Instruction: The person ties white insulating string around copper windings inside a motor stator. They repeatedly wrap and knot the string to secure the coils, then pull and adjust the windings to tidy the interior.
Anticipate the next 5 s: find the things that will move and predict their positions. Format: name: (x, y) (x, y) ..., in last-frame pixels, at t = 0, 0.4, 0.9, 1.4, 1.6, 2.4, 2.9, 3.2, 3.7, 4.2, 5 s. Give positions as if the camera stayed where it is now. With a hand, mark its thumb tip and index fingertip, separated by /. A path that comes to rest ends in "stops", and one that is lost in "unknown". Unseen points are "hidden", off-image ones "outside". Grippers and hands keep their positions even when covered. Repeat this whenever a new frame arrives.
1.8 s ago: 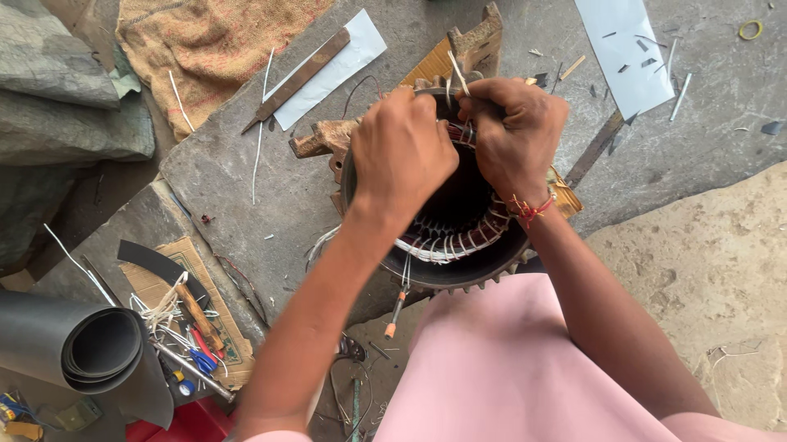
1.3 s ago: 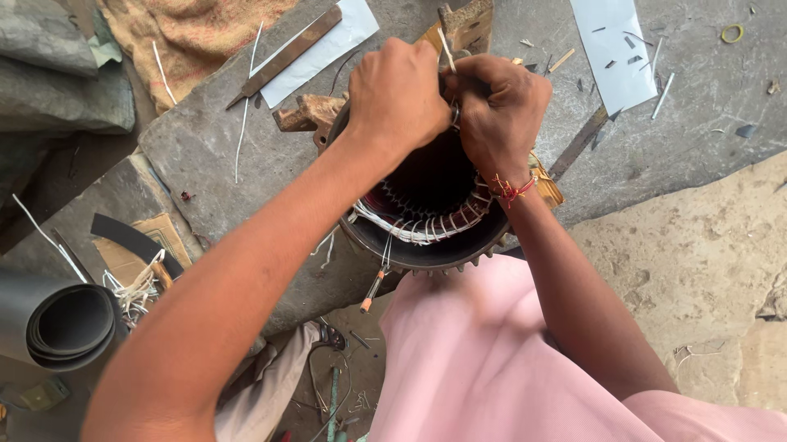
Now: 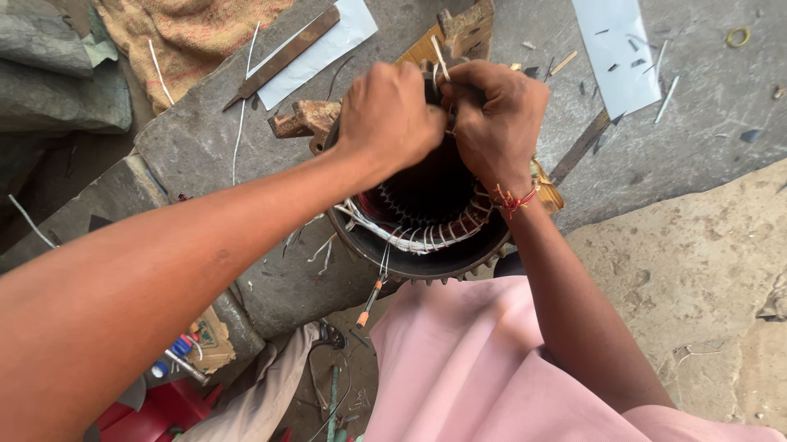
white binding string: (441, 66) (441, 70) (439, 67) (440, 66) (441, 67) (440, 68) (441, 70) (439, 72) (429, 78) (431, 73) (439, 60)
left hand: (420, 110)/(410, 113) (431, 155)/(423, 144) (445, 194)/(417, 142) (417, 195)/(420, 127) (424, 201)/(436, 143) (447, 194)/(416, 137) (435, 158)/(418, 135) (427, 134)/(428, 143) (420, 139)/(422, 154) (420, 162)/(415, 149) (416, 148)/(405, 135)
right hand: (462, 84)/(448, 77) (457, 84)/(448, 77) (456, 85)/(447, 77) (460, 84)/(448, 76) (459, 82)/(447, 74) (456, 86)/(446, 81) (459, 88)/(447, 77) (455, 93)/(448, 80) (449, 103)/(441, 93) (449, 97)/(441, 89) (452, 82)/(443, 71)

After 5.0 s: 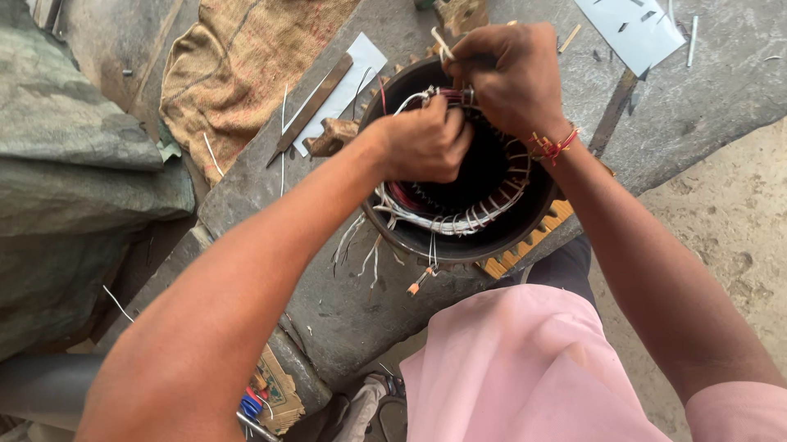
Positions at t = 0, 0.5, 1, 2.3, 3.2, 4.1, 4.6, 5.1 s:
white binding string: (444, 49) (440, 47) (435, 53) (451, 53) (446, 69) (448, 91) (441, 72) (434, 83)
left hand: (442, 141)/(429, 131) (444, 124)/(438, 118) (445, 118)/(442, 108) (440, 145)/(440, 136) (427, 130)/(431, 126) (440, 77)/(441, 85) (391, 37)/(402, 51) unknown
right hand: (461, 63)/(450, 54) (457, 63)/(453, 57) (459, 63)/(452, 53) (459, 61)/(454, 53) (454, 72)/(451, 60) (454, 77)/(478, 70) (458, 74)/(464, 72) (450, 77)/(457, 81)

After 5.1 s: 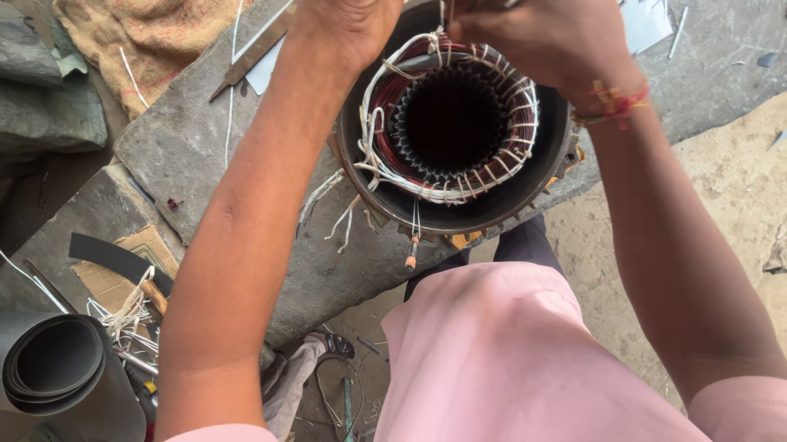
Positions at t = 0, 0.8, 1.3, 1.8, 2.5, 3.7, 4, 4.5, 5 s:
white binding string: (440, 25) (467, 52) (451, 74) (443, 81) (447, 75) (440, 51) (443, 53) (445, 88) (445, 86)
right hand: (462, 20)/(466, 27) (471, 123)/(454, 86) (478, 128)/(479, 126) (469, 120)/(465, 122) (470, 141)/(453, 118) (462, 109)/(470, 103) (457, 115)/(474, 125) (499, 64)/(495, 52) (503, 74)/(491, 44)

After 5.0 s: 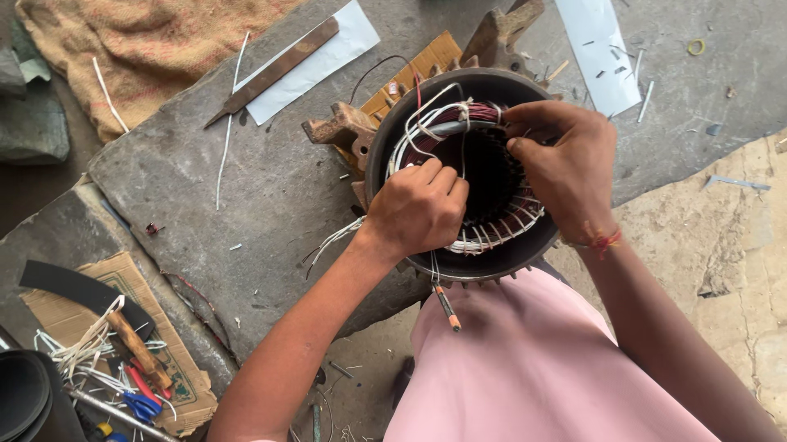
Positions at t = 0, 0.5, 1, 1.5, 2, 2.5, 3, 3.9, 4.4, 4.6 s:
white binding string: (464, 147) (463, 150) (465, 149) (463, 150) (463, 150) (463, 149) (464, 149) (466, 123) stops
left hand: (453, 192)/(442, 202) (453, 191)/(441, 203) (455, 193)/(441, 205) (457, 188)/(439, 207) (456, 192)/(440, 205) (458, 189)/(441, 204) (461, 198)/(444, 208) (454, 217)/(443, 215) (458, 202)/(441, 211) (460, 202)/(441, 211)
right hand: (516, 142)/(507, 115) (510, 154)/(502, 124) (512, 169)/(499, 128) (518, 161)/(500, 122) (527, 158)/(511, 116) (535, 140)/(512, 110) (519, 141)/(506, 110) (474, 170)/(479, 164) (460, 174)/(470, 174) (456, 179)/(466, 183)

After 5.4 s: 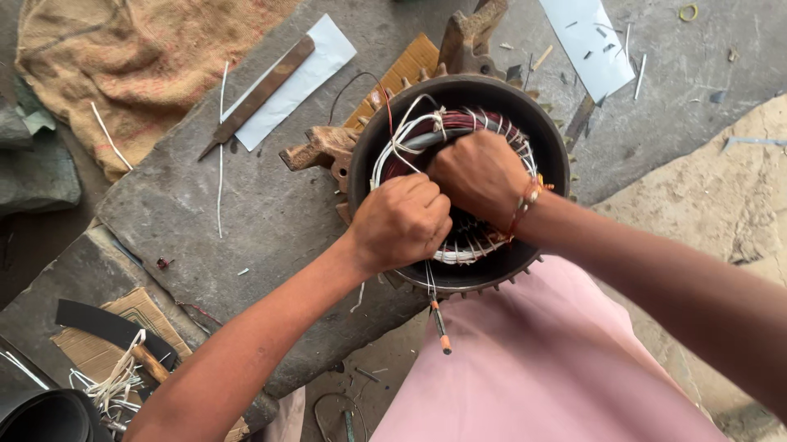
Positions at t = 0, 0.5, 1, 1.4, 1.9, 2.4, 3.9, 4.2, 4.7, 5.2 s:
white binding string: (441, 126) (443, 129) (447, 129) (448, 128) (453, 126) hidden (437, 61) (440, 82) (435, 86) (434, 88)
left hand: (447, 214)/(427, 221) (451, 209)/(433, 217) (451, 208)/(436, 217) (446, 208)/(436, 217) (454, 207)/(443, 214) (448, 209)/(435, 216) outside (428, 128)/(422, 103) (423, 130)/(421, 117) (419, 122)/(416, 118)
right hand: (450, 175)/(465, 185) (454, 182)/(469, 189) (459, 182)/(475, 190) (460, 174)/(475, 184) (467, 174)/(480, 180) (450, 178)/(464, 184) (449, 103)/(455, 96) (445, 96)/(454, 85) (442, 101)/(453, 91) (440, 101)/(451, 93)

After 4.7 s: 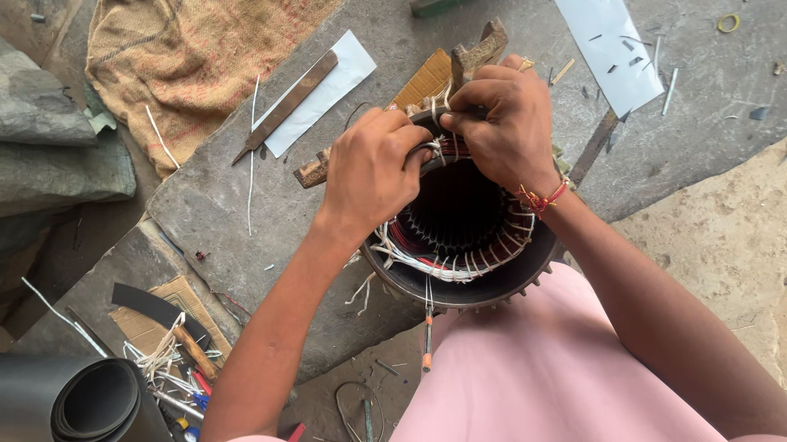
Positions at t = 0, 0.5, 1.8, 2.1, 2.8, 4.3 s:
white binding string: (440, 108) (440, 110) (440, 105) (437, 100) hidden (428, 93)
left hand: (426, 151)/(424, 139) (423, 142)/(421, 139) (439, 166)/(432, 161) (451, 206)/(448, 170) (446, 202)/(414, 136) (432, 160)/(437, 148)
right hand: (448, 122)/(459, 112) (446, 121)/(456, 114) (442, 119)/(451, 108) (440, 116)/(450, 104) (430, 117)/(432, 108) (432, 109)/(440, 99)

